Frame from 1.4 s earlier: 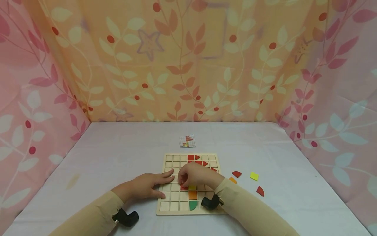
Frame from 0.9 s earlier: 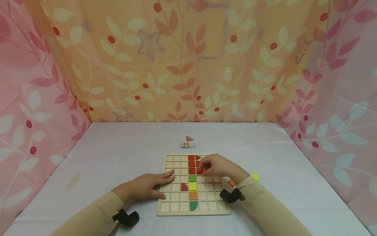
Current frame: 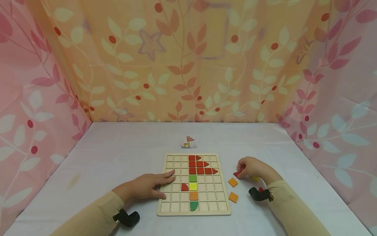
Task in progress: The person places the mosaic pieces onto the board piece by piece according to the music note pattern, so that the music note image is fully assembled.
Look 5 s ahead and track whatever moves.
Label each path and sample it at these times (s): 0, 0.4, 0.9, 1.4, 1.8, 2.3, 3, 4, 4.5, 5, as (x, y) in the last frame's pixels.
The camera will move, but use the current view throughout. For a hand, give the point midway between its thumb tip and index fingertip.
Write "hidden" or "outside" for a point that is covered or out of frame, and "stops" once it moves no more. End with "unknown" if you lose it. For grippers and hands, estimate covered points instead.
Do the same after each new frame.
red quarter-circle tile: (237, 174) (235, 175) (207, 174) (181, 185) (177, 186) stops
right hand: (238, 176) (236, 176) (206, 172) (179, 182) (175, 182) (174, 183) (176, 187) (219, 176) (233, 184) (228, 181)

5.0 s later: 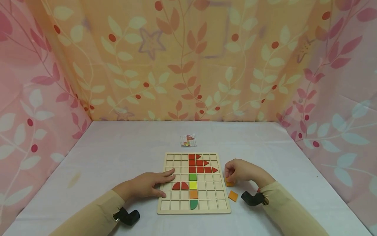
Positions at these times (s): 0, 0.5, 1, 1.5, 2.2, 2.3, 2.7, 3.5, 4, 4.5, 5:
orange square tile: (230, 183) (195, 182) (178, 190) (176, 194) stops
orange square tile: (233, 196) hidden hidden hidden hidden hidden hidden (233, 197) (232, 196) (231, 193) (201, 182)
right hand: (227, 180) (194, 181) (177, 189) (174, 194) (176, 194) (178, 192) (198, 178) (231, 192) (233, 197) (229, 191) (199, 181)

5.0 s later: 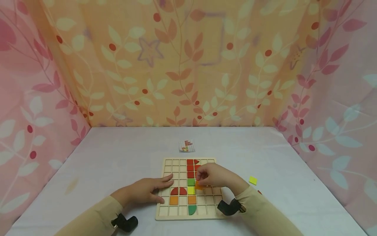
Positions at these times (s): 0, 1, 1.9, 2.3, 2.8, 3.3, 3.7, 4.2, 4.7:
orange square tile: (199, 186) (183, 199) stops
yellow square tile: (253, 180) (253, 180) (253, 180) (253, 180) (253, 180) (253, 179) (252, 178) (235, 176) (205, 189)
right hand: (198, 185) (182, 198) (183, 199) (199, 184) (234, 174) (252, 179) (254, 181) (237, 179) (205, 189)

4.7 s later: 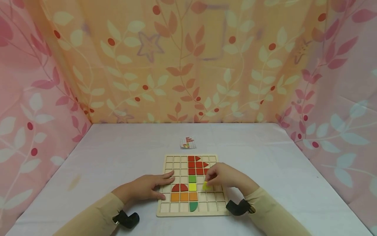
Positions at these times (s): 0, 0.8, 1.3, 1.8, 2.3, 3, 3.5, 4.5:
yellow square tile: (206, 187) (184, 204) (184, 207) stops
red quarter-circle tile: (260, 192) (260, 192) (260, 192) (260, 192) (260, 192) (260, 192) (260, 192) (253, 187)
right hand: (206, 186) (183, 203) (183, 206) (182, 207) (184, 206) (224, 185) (256, 189) (252, 192)

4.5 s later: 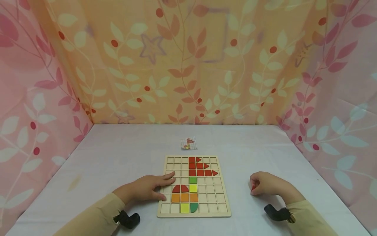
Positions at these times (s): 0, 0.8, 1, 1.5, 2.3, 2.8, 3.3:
red quarter-circle tile: (254, 188) (203, 181) (192, 186) (176, 202) (174, 208) (176, 210) (177, 211)
right hand: (253, 193) (203, 183) (191, 188) (176, 202) (175, 207) (171, 210) (173, 210)

